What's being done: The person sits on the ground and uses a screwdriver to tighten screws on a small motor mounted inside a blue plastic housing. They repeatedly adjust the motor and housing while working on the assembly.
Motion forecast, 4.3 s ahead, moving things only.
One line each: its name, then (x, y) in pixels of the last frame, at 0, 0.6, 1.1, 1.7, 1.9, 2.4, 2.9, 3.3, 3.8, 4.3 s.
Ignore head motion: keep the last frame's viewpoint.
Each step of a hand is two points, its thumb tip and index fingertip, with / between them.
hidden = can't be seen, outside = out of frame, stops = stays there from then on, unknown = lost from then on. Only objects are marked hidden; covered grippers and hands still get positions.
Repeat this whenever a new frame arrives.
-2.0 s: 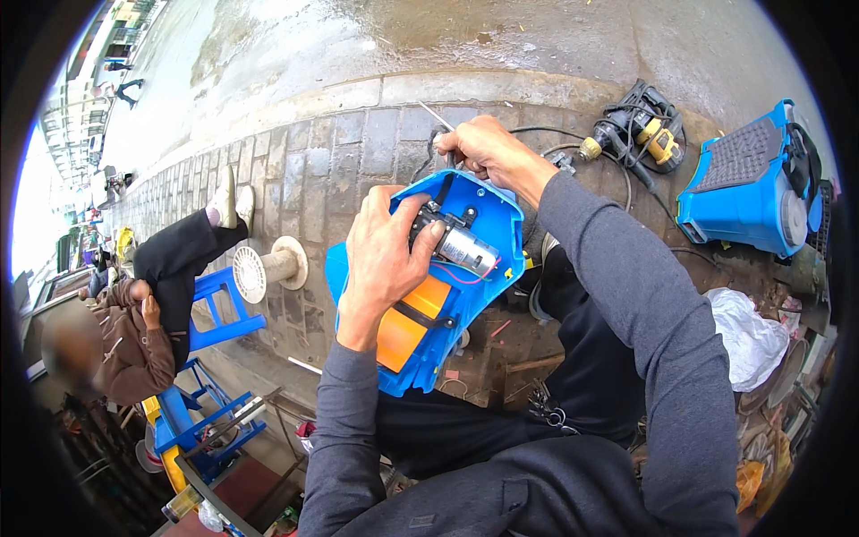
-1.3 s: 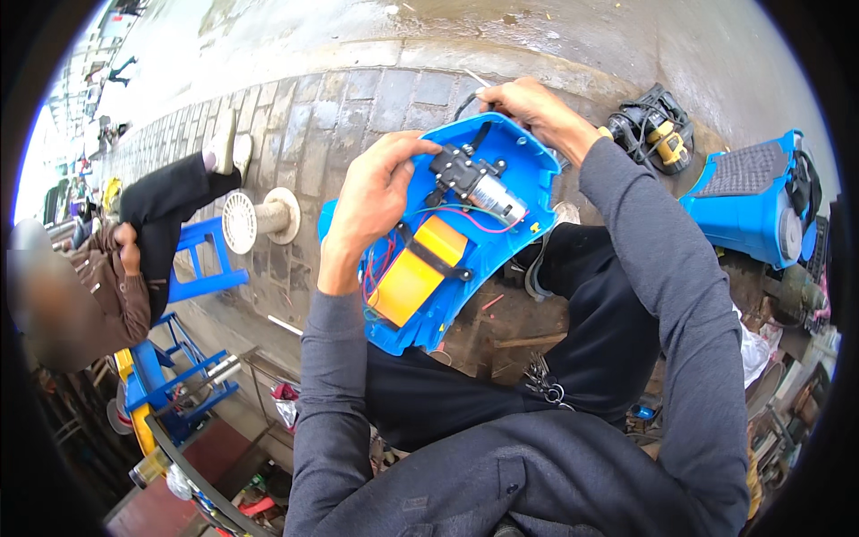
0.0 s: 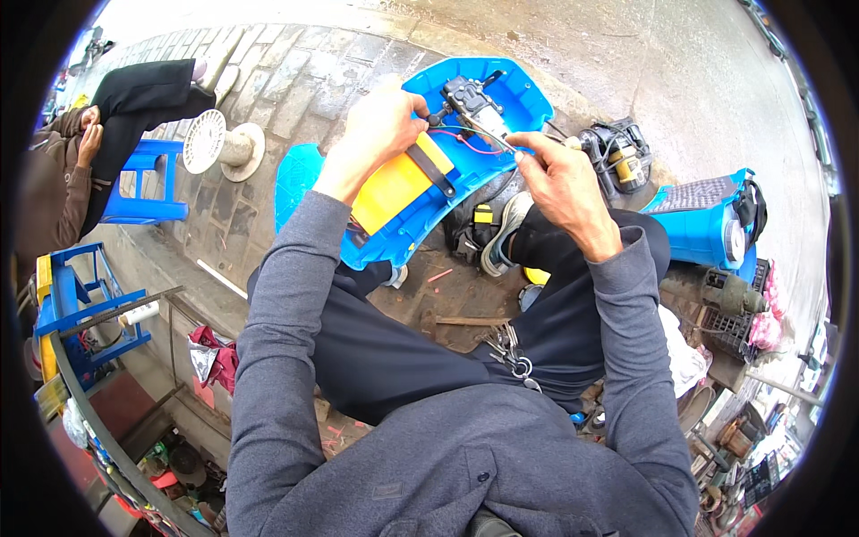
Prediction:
screwdriver: (510, 146) (494, 159) (488, 162) (485, 162) (485, 164) (536, 139) (533, 128) stops
left hand: (423, 125)/(420, 115) (418, 121)/(415, 120) (435, 114)/(433, 99) (447, 116)/(436, 98) (445, 115)/(436, 98) (439, 114)/(429, 96) (435, 101)/(449, 77) (436, 101)/(440, 76) stops
right hand: (520, 155)/(513, 138) (497, 162)/(489, 158) (493, 163)/(485, 159) (491, 167)/(481, 159) (491, 170)/(481, 161) (540, 144)/(527, 132) (539, 131)/(531, 125) (539, 133)/(531, 127) stops

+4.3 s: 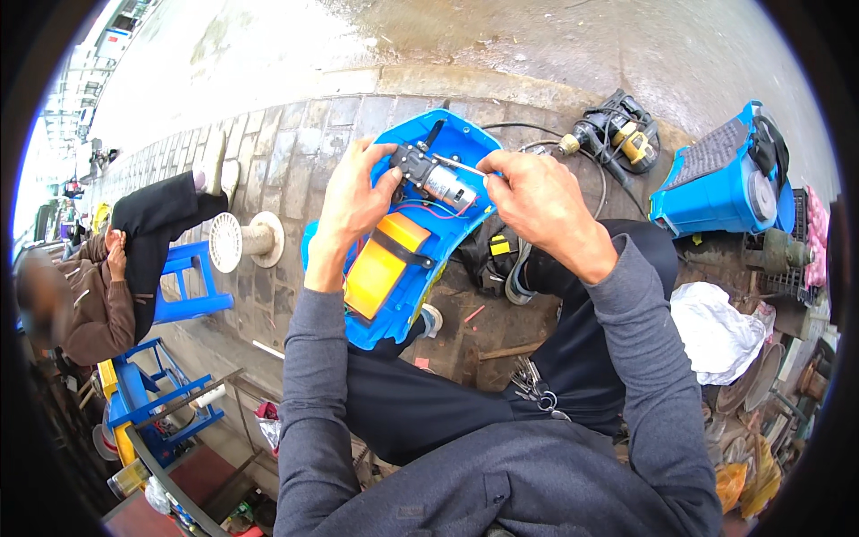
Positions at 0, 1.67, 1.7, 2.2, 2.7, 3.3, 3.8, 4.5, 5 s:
blue plastic housing with motor and orange battery: (405, 226) (407, 226) (406, 227) (415, 225) (421, 225) stops
screwdriver: (486, 175) (462, 177) (462, 176) (473, 173) (481, 175) (476, 172) (475, 177) (478, 177) (484, 179)
left hand: (393, 173)/(391, 147) (426, 177)/(412, 144) (427, 178)/(413, 144) (446, 184)/(419, 143) (453, 186)/(424, 141) (449, 198)/(420, 143) stops
right hand: (492, 178)/(487, 172) (464, 177)/(462, 178) (465, 176)/(462, 177) (471, 175)/(464, 189) (478, 180)/(471, 192) (475, 181)/(464, 192) (472, 184)/(457, 198) (481, 179)/(470, 193) (480, 182)/(477, 196)

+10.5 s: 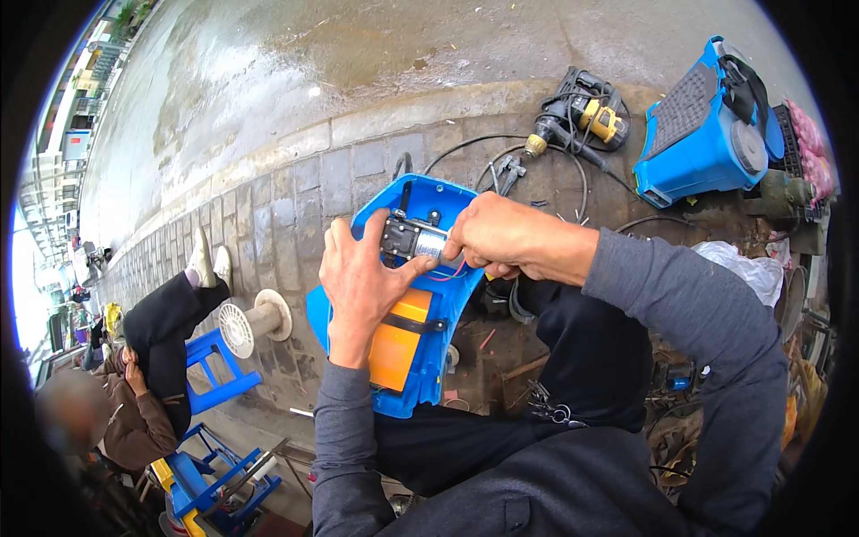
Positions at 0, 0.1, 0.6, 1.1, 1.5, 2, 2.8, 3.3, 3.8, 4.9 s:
screwdriver: (451, 236) (452, 234) (443, 237) (439, 234) (432, 229) (428, 230) (423, 234) (420, 235) (432, 235) (432, 238)
right hand: (457, 243)/(452, 260) (459, 236)/(453, 251) (441, 245)/(443, 256) (441, 248)/(446, 258) (437, 249)/(441, 257) (433, 241)/(435, 257) (426, 241)/(422, 253) (423, 242)/(418, 251) (439, 241)/(433, 251) (423, 256)/(441, 267)

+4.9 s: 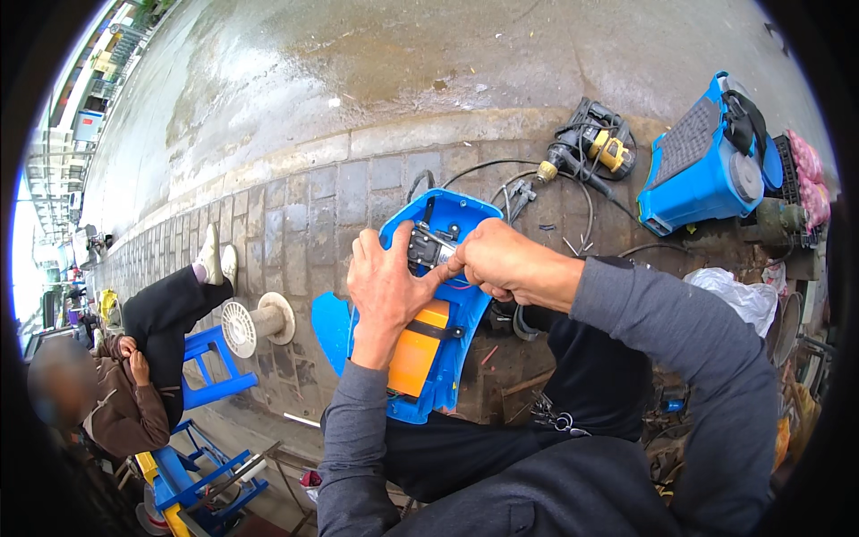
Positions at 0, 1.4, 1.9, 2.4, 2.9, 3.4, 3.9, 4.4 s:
right hand: (446, 266)/(462, 276) (459, 254)/(462, 266) (452, 250)/(443, 261) (448, 252)/(440, 257) (459, 259)/(454, 272) (447, 265)/(464, 276) (448, 267)/(461, 276) (464, 248)/(462, 262)

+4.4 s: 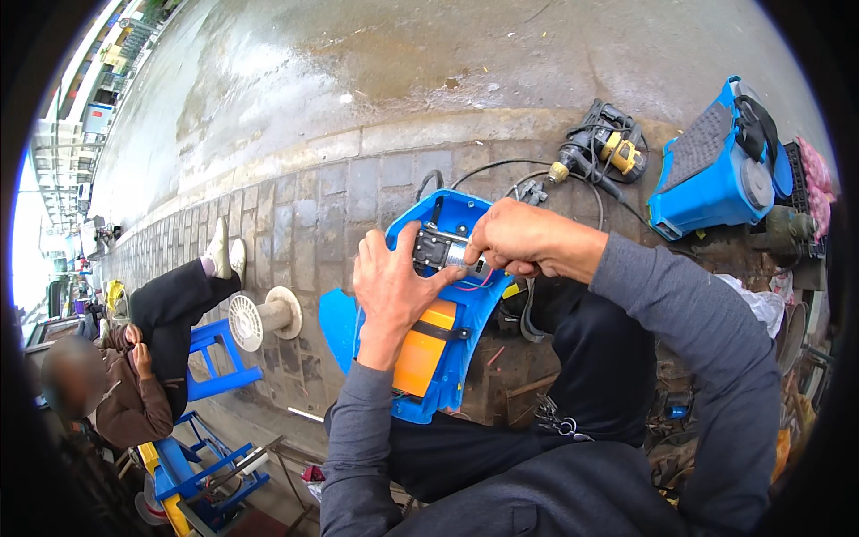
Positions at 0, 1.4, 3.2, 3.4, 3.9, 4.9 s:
screwdriver: (472, 243) (485, 253) (452, 251) (451, 252) (451, 251) (461, 252)
left hand: (455, 271)/(413, 226) (457, 269)/(413, 227) (451, 243)/(412, 229) (451, 242)/(411, 229) (451, 243)/(413, 229) (445, 246)/(415, 225)
right hand: (473, 249)/(471, 262) (488, 266)/(481, 275) (451, 253)/(446, 264) (449, 254)/(443, 264) (450, 254)/(444, 262) (461, 257)/(457, 269)

